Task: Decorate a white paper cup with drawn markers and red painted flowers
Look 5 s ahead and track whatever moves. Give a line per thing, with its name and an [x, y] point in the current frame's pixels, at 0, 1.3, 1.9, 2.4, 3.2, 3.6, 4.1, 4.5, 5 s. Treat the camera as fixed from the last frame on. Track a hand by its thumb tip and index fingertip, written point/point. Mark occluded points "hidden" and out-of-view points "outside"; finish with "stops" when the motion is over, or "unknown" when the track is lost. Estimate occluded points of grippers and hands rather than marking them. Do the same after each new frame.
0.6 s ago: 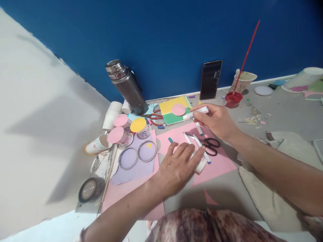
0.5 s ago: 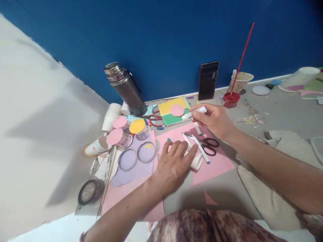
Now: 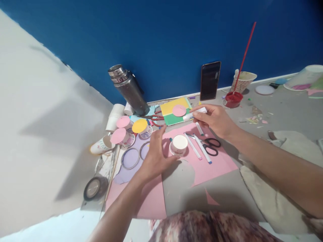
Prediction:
white paper cup: [179, 146] [172, 152] [172, 147] stops
white glue stick: [195, 114] [193, 114] [184, 128] [191, 115] [188, 122] [189, 122] [196, 113] [202, 107] [201, 111]
left hand: [176, 152]/[167, 128] [176, 156]/[164, 134] [177, 151]/[162, 128] [178, 150]/[165, 128] [142, 154]/[142, 150] [144, 157]/[144, 151] [167, 161]/[161, 140] [173, 154]/[165, 130] [174, 152]/[165, 130]
right hand: [190, 113]/[191, 113] [192, 119]/[191, 113] [181, 130]/[180, 127] [188, 118]/[188, 114] [189, 123]/[187, 122] [190, 123]/[189, 122] [197, 114]/[195, 113] [203, 107]/[200, 107] [202, 111]/[203, 110]

